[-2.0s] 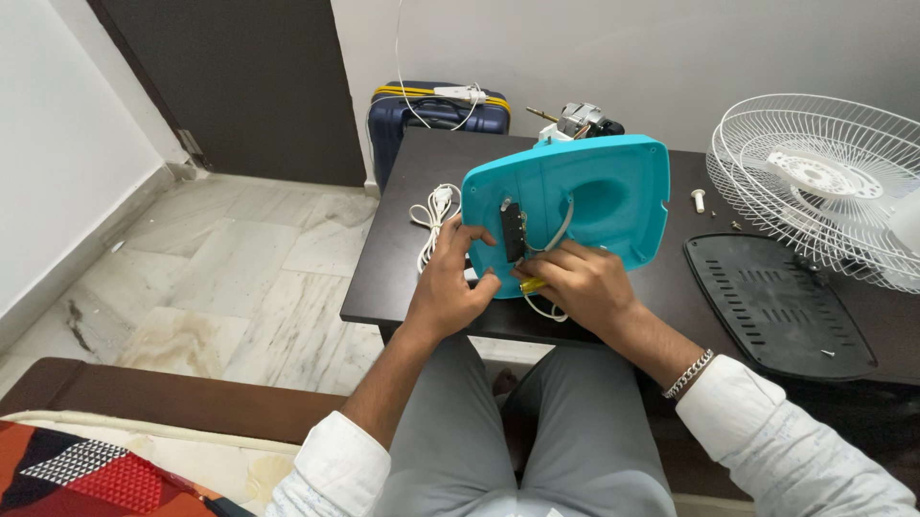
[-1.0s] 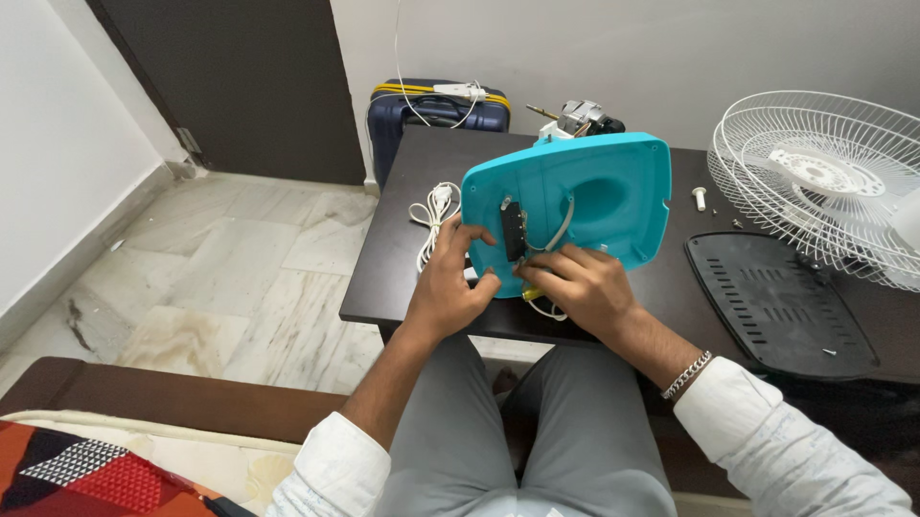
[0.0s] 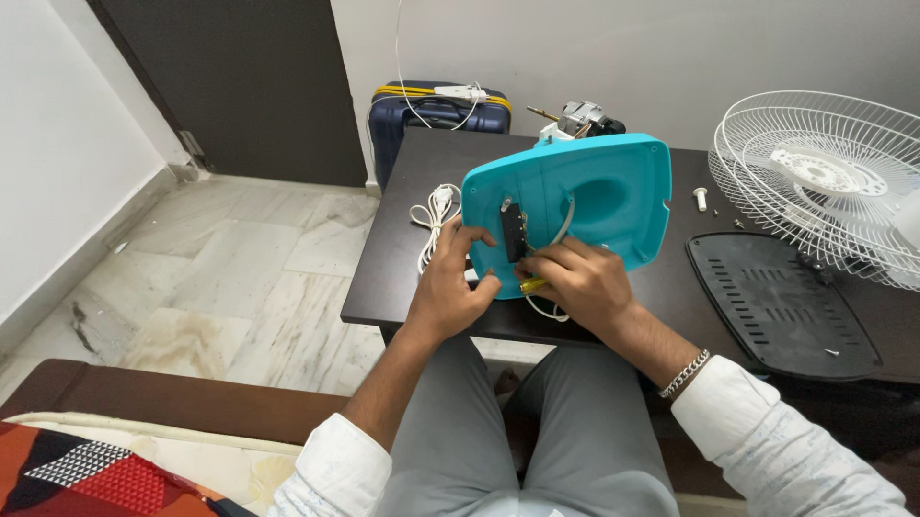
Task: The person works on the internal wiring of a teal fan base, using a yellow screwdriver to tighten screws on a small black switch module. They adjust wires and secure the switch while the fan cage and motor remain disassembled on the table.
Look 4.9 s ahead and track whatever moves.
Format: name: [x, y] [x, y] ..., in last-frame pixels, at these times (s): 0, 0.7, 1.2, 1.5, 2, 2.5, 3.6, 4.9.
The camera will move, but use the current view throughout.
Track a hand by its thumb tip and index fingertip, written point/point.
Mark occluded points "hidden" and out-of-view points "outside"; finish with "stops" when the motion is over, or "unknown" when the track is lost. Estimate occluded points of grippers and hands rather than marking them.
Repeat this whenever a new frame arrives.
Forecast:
yellow screwdriver: [535, 284] [537, 289] [536, 288] [538, 288] [534, 288] [537, 288] [545, 288] [547, 319]
left hand: [491, 280]/[492, 240] [493, 278]/[492, 238] [492, 279]/[493, 240] [492, 279]/[492, 239] [492, 278]/[493, 238] [493, 279]/[493, 237] [495, 280]/[493, 236] [517, 279]/[497, 245]
right hand: [520, 285]/[528, 266] [521, 282]/[525, 267] [521, 281]/[531, 267] [523, 283]/[527, 269] [528, 279]/[526, 270] [522, 283]/[531, 268] [532, 282]/[539, 264] [534, 312]/[541, 308]

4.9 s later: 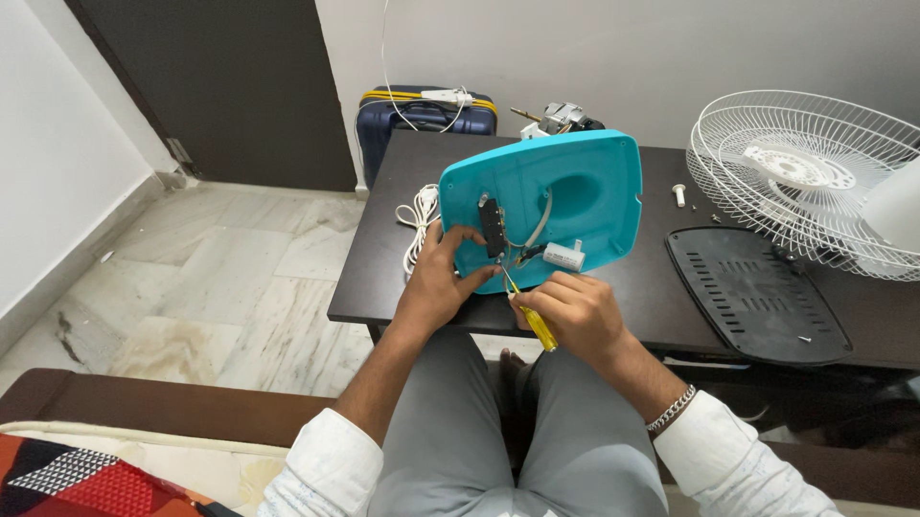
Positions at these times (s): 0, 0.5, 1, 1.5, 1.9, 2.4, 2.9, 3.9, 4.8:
yellow screwdriver: [529, 312] [521, 304] [520, 304] [527, 298] [528, 300] [518, 297] [509, 301] [508, 293] [506, 302]
left hand: [499, 274]/[479, 241] [498, 276]/[498, 261] [496, 272]/[495, 260] [496, 274]/[496, 259] [500, 275]/[493, 256] [497, 275]/[497, 260] [496, 274]/[491, 255] [494, 274]/[473, 246] [494, 272]/[473, 248]
right hand: [517, 305]/[522, 301] [514, 305]/[504, 298] [525, 325]/[510, 329] [518, 326]/[523, 317] [532, 320]/[517, 317] [530, 322]/[509, 331] [515, 326]/[489, 343] [515, 329]/[495, 326] [500, 330]/[490, 339]

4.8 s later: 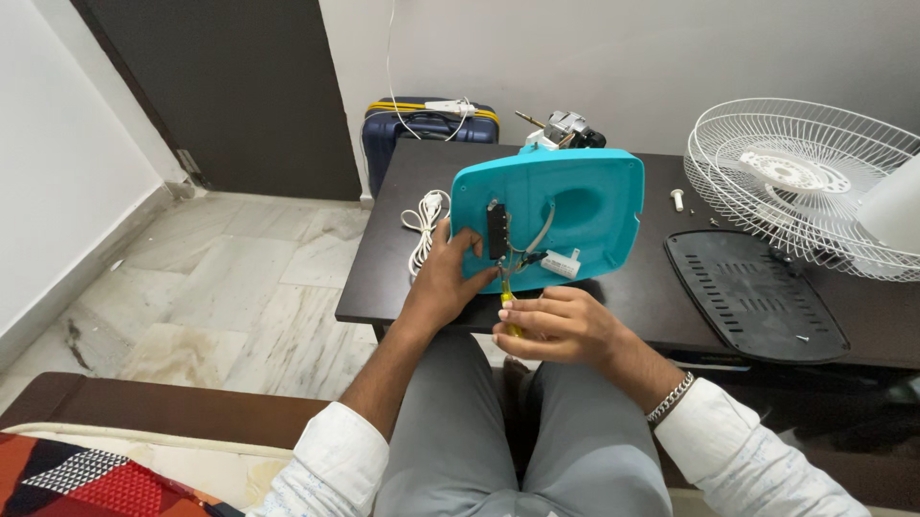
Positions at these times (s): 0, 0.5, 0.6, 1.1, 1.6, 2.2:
right hand: [503, 330]/[493, 339] [523, 317]/[505, 327] [523, 326]/[510, 328] [497, 350]/[482, 348] [509, 332]/[495, 328] [503, 332]/[491, 340]

